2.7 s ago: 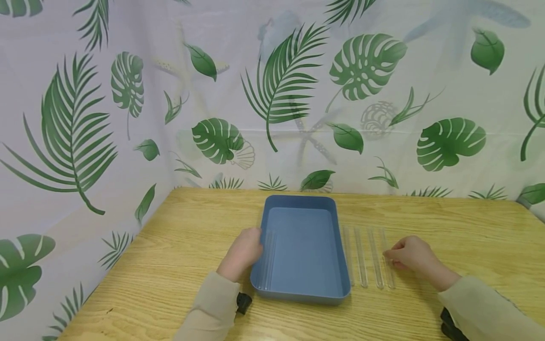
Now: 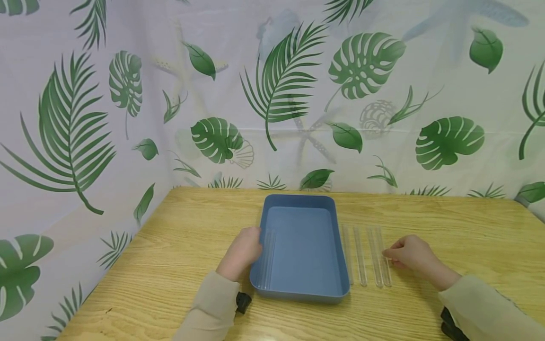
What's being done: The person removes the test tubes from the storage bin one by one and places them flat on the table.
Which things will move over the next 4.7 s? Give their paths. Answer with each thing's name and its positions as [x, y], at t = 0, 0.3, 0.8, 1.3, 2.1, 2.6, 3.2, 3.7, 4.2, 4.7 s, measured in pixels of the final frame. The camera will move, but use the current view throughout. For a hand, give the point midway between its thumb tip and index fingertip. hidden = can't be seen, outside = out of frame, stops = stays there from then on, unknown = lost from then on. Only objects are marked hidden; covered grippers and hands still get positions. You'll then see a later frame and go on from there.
right hand: [386, 249] [386, 248] [386, 240] [373, 237] [350, 235] [338, 237] [326, 242] [317, 250] [308, 256] [296, 258]

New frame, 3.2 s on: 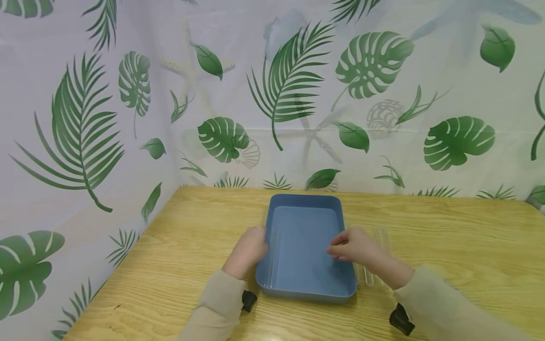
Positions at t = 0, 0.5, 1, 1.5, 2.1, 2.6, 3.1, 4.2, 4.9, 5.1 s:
right hand: [332, 242] [323, 250] [314, 256] [301, 258] [290, 255] [286, 254] [283, 254] [284, 252] [279, 251] [279, 250]

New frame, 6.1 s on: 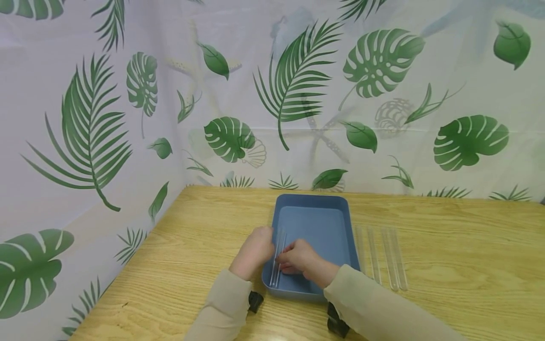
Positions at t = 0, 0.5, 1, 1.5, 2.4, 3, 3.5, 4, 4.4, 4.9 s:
clear test tube: [278, 257] [282, 254] [299, 248] [329, 241] [377, 244] [407, 250] [412, 251] [415, 257] stops
right hand: [286, 251] [290, 248] [306, 241] [332, 235] [376, 237] [406, 242] [411, 244] [412, 248] stops

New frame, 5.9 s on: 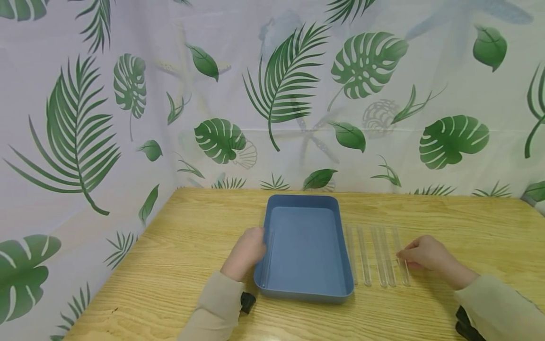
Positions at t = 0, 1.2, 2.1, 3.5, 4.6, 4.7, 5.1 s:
right hand: [399, 249] [402, 249] [393, 236] [320, 240] [293, 248] [291, 248] [283, 250]

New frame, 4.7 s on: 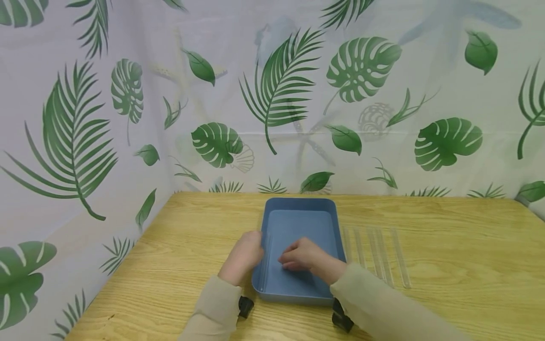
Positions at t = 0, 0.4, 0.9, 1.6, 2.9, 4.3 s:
clear test tube: [267, 262] [267, 262] [265, 263] [264, 261] [284, 261] [370, 258]
right hand: [289, 251] [281, 253] [275, 253] [275, 252] [292, 252] [369, 246]

